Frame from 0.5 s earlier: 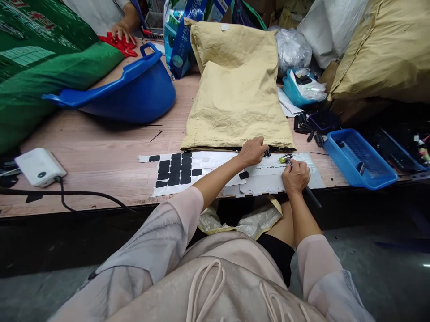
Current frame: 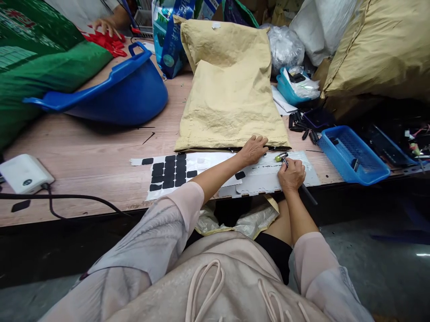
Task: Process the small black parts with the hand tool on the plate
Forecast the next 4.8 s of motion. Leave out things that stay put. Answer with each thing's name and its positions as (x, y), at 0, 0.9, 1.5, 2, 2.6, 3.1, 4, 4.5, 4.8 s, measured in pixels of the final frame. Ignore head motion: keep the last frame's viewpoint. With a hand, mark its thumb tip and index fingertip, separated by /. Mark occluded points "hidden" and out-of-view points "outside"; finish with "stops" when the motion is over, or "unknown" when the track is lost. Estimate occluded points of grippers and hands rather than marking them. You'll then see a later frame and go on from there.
small hammer with yellow-green head: (286, 164) (287, 164) (287, 164) (259, 178) (276, 173) (295, 161) stops
small black plastic part: hidden (251, 177) (252, 176) (250, 174) (252, 175) (252, 175) (243, 217) hidden hidden
left hand: (258, 154)/(264, 153) (250, 180)/(252, 172) (251, 179)/(251, 175) (251, 179)/(251, 177) (251, 179)/(251, 176) (251, 178)/(250, 175) (242, 220)/(242, 218) (242, 175)/(242, 173) (232, 145)/(237, 136)
right hand: (284, 164)/(285, 159) (284, 164)/(285, 159) (286, 164)/(285, 159) (259, 179)/(255, 175) (273, 172)/(272, 168) (293, 163)/(293, 158) (291, 159)/(294, 155) stops

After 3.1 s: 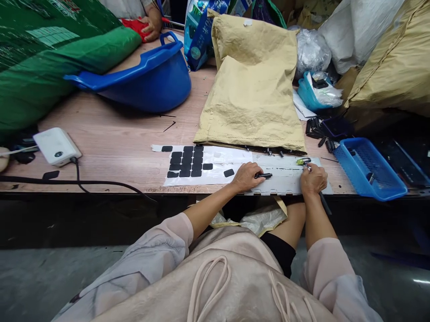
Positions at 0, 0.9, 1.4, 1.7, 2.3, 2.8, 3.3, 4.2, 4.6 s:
small black plastic part: (264, 175) (250, 215) hidden hidden hidden hidden hidden hidden hidden
left hand: (263, 178)/(262, 176) (249, 218)/(249, 216) (257, 175)/(255, 172) (249, 144)/(254, 136) (246, 123)/(253, 111) (246, 142)/(252, 137) (250, 146)/(255, 142) (261, 177)/(261, 172) (260, 176)/(260, 172)

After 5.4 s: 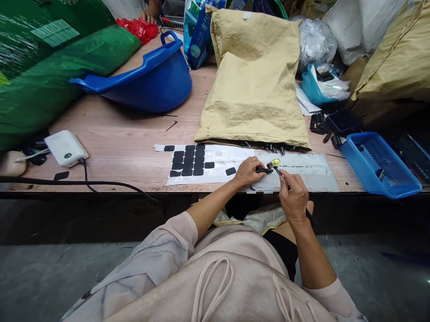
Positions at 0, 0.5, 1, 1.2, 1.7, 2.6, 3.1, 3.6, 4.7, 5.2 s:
small hammer with yellow-green head: (280, 174) (276, 175) (275, 176) (276, 176) (276, 176) (304, 171) (315, 165) (312, 162) stops
small black plastic part: (264, 170) (264, 170) (264, 170) (264, 170) (265, 171) (265, 171) (265, 171) (265, 169) (256, 210) hidden
left hand: (263, 174)/(263, 170) (262, 174)/(264, 170) (262, 174)/(264, 169) (264, 174)/(263, 170) (264, 175)/(264, 171) (263, 174)/(263, 171) (264, 173)/(263, 171) (265, 170)/(264, 171) (258, 210)/(252, 213) (257, 190)/(253, 195)
right hand: (282, 177)/(278, 170) (280, 178)/(276, 172) (280, 178)/(276, 172) (280, 179)/(276, 173) (279, 177)/(275, 172) (306, 173)/(303, 167) (313, 167)/(313, 163) (311, 164)/(312, 160) stops

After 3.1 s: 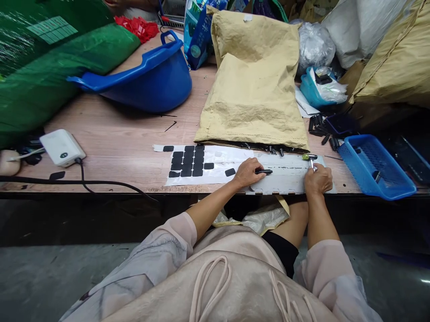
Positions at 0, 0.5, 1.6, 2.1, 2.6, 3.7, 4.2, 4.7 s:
small hammer with yellow-green head: (313, 166) (311, 163) (311, 163) (311, 163) (310, 163) (311, 163) (300, 169) (276, 178)
small black plastic part: (264, 172) (265, 170) (254, 210) hidden hidden hidden hidden hidden
left hand: (263, 174)/(262, 172) (265, 171)/(263, 172) (257, 211)/(251, 214) (256, 191)/(252, 196) (237, 139)/(242, 135) (262, 177)/(263, 172) stops
right hand: (311, 169)/(312, 164) (309, 165)/(311, 162) (309, 165)/(311, 162) (309, 165)/(312, 162) (308, 165)/(311, 162) (308, 166)/(311, 161) (302, 176)/(298, 167) (280, 183)/(274, 173)

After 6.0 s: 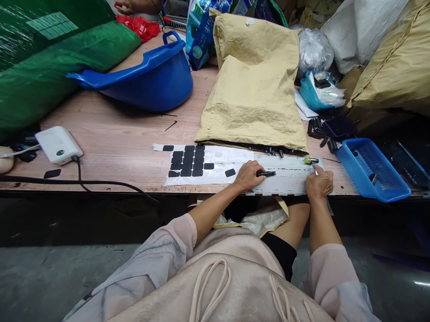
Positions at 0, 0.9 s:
small black plastic part: (266, 174) (271, 184)
left hand: (263, 177)/(264, 173) (271, 185)/(269, 192)

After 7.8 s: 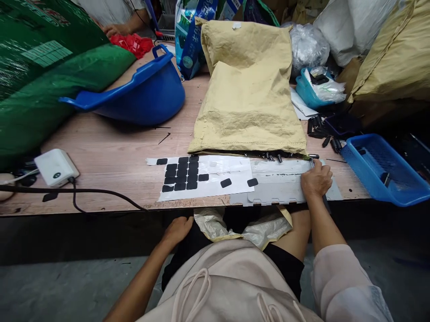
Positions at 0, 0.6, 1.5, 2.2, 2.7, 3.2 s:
small hammer with yellow-green head: (314, 165) (314, 165) (313, 165) (273, 189) (276, 189) (309, 177)
right hand: (313, 168)/(313, 160) (312, 168)/(313, 160) (313, 168)/(313, 160) (274, 196)/(270, 184) (277, 195)/(273, 184) (309, 182)/(307, 172)

